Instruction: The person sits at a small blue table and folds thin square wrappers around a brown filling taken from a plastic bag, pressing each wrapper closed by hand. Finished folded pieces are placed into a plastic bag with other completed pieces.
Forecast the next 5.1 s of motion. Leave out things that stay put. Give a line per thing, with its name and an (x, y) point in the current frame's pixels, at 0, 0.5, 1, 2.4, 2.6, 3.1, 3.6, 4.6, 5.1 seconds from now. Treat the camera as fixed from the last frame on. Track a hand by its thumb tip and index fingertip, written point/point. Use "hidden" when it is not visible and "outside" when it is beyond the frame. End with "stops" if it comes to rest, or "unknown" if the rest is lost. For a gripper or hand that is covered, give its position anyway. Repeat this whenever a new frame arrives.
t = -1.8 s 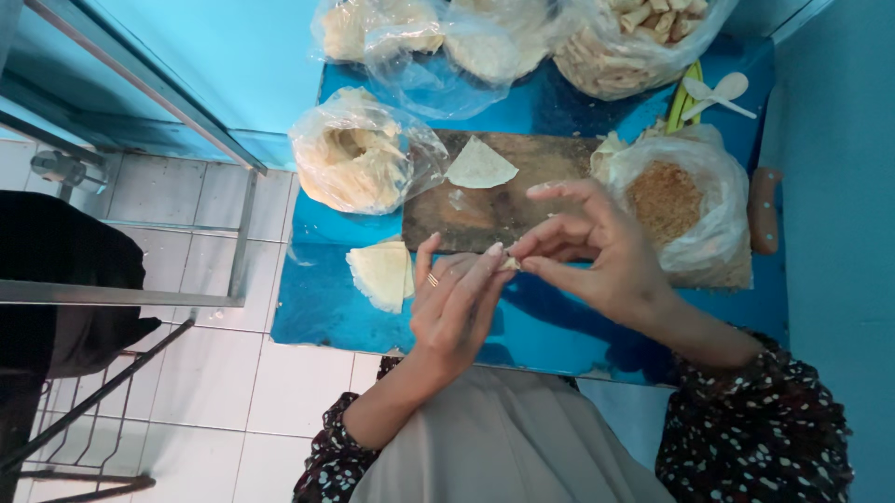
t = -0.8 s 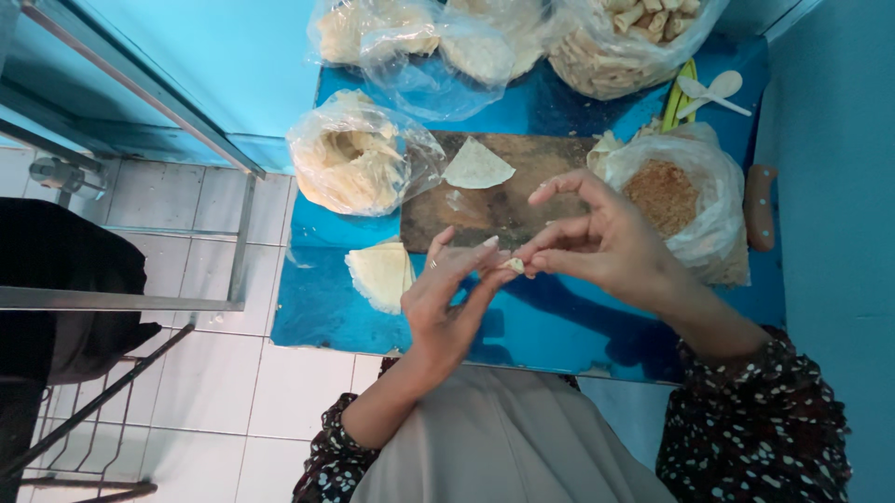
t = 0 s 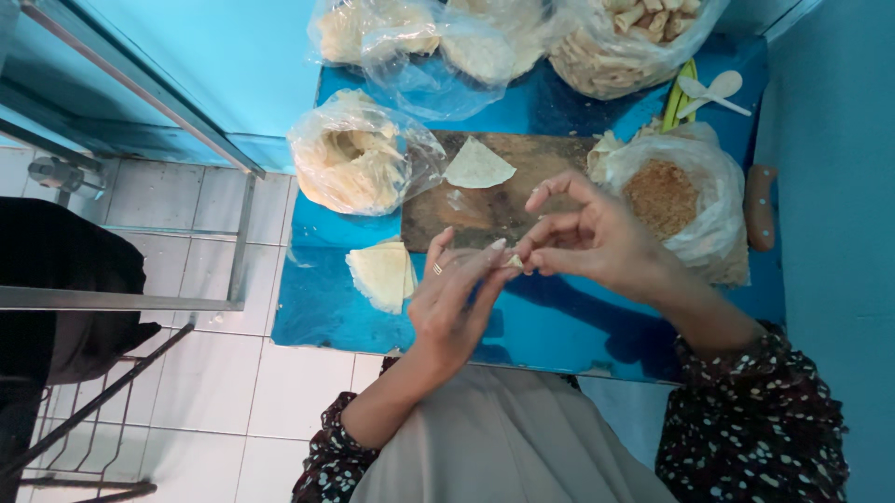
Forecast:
small rolled wrapper: (513, 260) (509, 249) (493, 215) (497, 206) (501, 219) (500, 222) (500, 220) (500, 216) hidden
knife with wooden handle: (762, 179) (762, 179) (762, 179) (586, 274) (564, 268) (544, 275) (540, 272) (814, 190) (755, 158)
left hand: (510, 271)/(498, 246) (503, 259)/(501, 234) (486, 218)/(491, 204) (482, 227)/(495, 204) (492, 241)/(503, 222) (485, 241)/(499, 227) (484, 246)/(499, 229) (494, 222)/(491, 206) (630, 17)/outside
right hand: (539, 261)/(534, 211) (539, 242)/(539, 192) (795, 169)/(818, 147) (589, 327)/(601, 274) (578, 337)/(593, 282) (557, 346)/(566, 290) (558, 347)/(564, 291) (785, 244)/(873, 197) (744, 210)/(804, 139)

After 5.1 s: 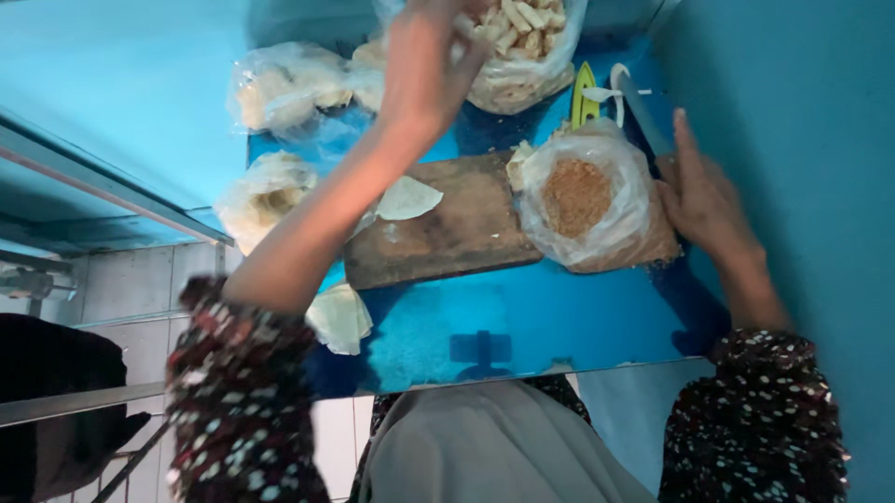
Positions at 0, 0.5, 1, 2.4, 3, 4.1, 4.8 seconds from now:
thin triangular wrapper: (408, 200) (408, 200) (442, 190) (443, 241) (447, 241) (460, 241) (448, 238)
left hand: (488, 41)/(482, 2) (472, 33)/(466, 18) (428, 208)/(422, 201) (429, 256)/(415, 241) (427, 260)/(423, 255) (439, 256)/(442, 236) (443, 257)/(438, 251)
right hand: (659, 184)/(688, 111) (672, 175)/(685, 106) (540, 188)/(525, 151) (458, 250)/(456, 215) (474, 255)/(454, 233) (489, 245)/(488, 193) (470, 246)/(465, 205)

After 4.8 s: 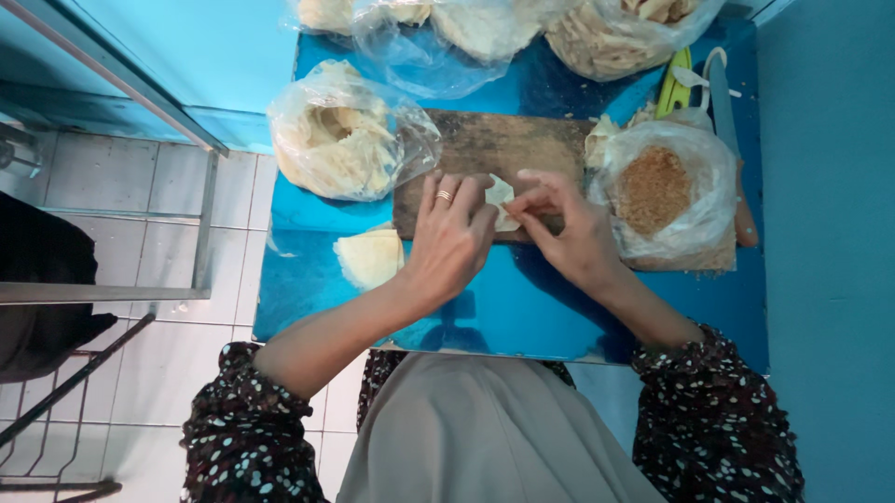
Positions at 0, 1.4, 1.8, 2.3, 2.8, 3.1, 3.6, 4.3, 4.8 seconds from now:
thin triangular wrapper: (501, 204) (496, 189) (494, 186) (497, 188) (486, 170) (490, 160) (491, 159) hidden hidden
stack of triangular wrappers: (369, 258) (369, 258) (369, 258) (369, 258) (369, 258) (369, 258) (380, 250) (384, 269) (400, 242)
left hand: (490, 223)/(486, 215) (490, 205)/(484, 198) (485, 204)/(486, 196) (484, 200)/(481, 192) (453, 151)/(446, 101) (402, 227)/(386, 187) (394, 264)/(376, 244) (305, 268)/(291, 248) (273, 281)/(263, 265)
right hand: (519, 217)/(526, 171) (511, 209)/(515, 176) (507, 205)/(508, 181) (504, 196)/(517, 163) (495, 156)/(487, 131) (492, 119)/(508, 78) (507, 161)/(494, 103) (497, 208)/(477, 187) (421, 235)/(396, 200)

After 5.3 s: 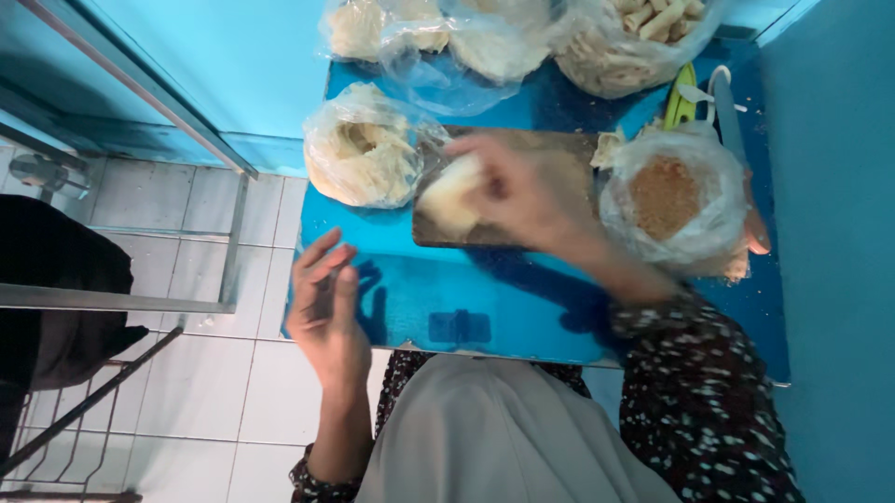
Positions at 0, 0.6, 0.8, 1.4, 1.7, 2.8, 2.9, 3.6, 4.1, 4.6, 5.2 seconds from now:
stack of triangular wrappers: (453, 196) (450, 231) (449, 233) (417, 251) (419, 251) (371, 265) stops
torn thin wrapper: hidden hidden hidden hidden hidden (473, 262) (477, 257) (501, 193) (531, 194) (513, 207) (501, 202)
thin triangular wrapper: hidden hidden hidden hidden hidden (491, 287) (481, 284) (453, 272) (453, 247) (439, 253) (416, 271)
left hand: (351, 273)/(346, 254) (404, 237)/(449, 223) (418, 247)/(447, 234) (418, 260)/(432, 252) (430, 273)/(438, 278) (477, 268)/(469, 254) (462, 263)/(461, 253) (436, 262)/(432, 253) (433, 243)/(426, 232) (417, 247)/(412, 236) (394, 266)/(386, 254)
right hand: (475, 194)/(464, 147) (483, 248)/(444, 210) (483, 234)/(461, 184) (478, 236)/(464, 210) (464, 265)/(458, 236) (488, 257)/(475, 223) (493, 249)/(480, 216) (508, 211)/(498, 165) (537, 187)/(538, 131) (522, 194)/(524, 163) (516, 204)/(501, 143)

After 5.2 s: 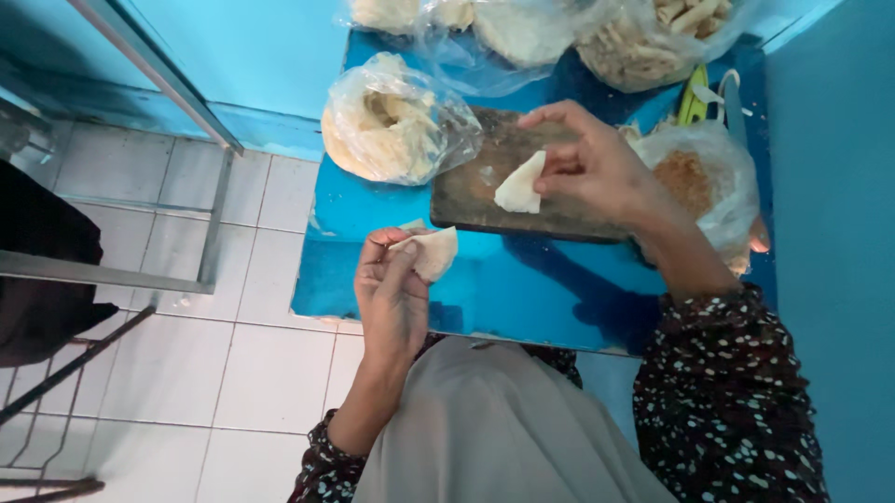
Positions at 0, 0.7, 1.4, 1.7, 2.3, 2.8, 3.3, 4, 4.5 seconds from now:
torn thin wrapper: (522, 187) (523, 196) (536, 189) (540, 189) (534, 187) (528, 187) (529, 170) (529, 170) (542, 166)
thin triangular wrapper: (432, 253) (426, 262) (429, 269) (450, 266) (455, 267) (466, 253) (503, 218) (534, 208) (532, 212)
left hand: (410, 246)/(402, 234) (404, 256)/(396, 246) (407, 263)/(400, 250) (428, 260)/(423, 248) (436, 260)/(430, 248) (445, 246)/(439, 234) (482, 209)/(475, 197) (511, 213)/(516, 195) (522, 242)/(521, 203)
right hand: (536, 190)/(525, 127) (519, 234)/(501, 202) (564, 181)/(541, 160) (574, 178)/(566, 136) (535, 190)/(526, 132) (543, 205)/(529, 167) (538, 225)/(535, 157) (543, 214)/(550, 156) (567, 187)/(536, 166)

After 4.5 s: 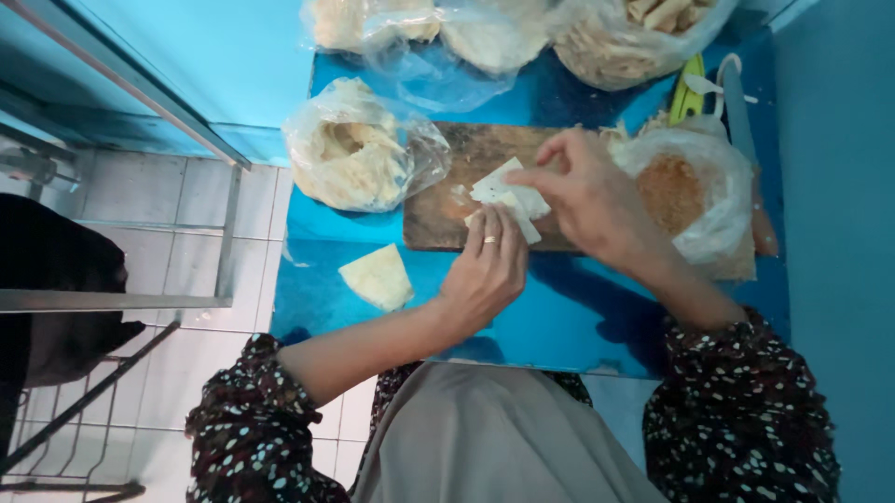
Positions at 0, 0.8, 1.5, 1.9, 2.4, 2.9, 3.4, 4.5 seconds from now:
thin triangular wrapper: (515, 224) (526, 222) (529, 223) (530, 225) (540, 226) (545, 227) (536, 225) (521, 226)
left hand: (506, 255)/(502, 215) (521, 251)/(515, 211) (514, 252)/(513, 210) (513, 247)/(511, 210) (520, 248)/(516, 215) (525, 245)/(523, 215) (516, 244)/(514, 212) (501, 247)/(503, 213)
right hand: (546, 198)/(510, 179) (508, 202)/(463, 193) (553, 227)/(527, 197) (573, 208)/(551, 176) (464, 137)/(416, 143) (455, 152)/(409, 163) (581, 170)/(528, 155) (689, 177)/(683, 133)

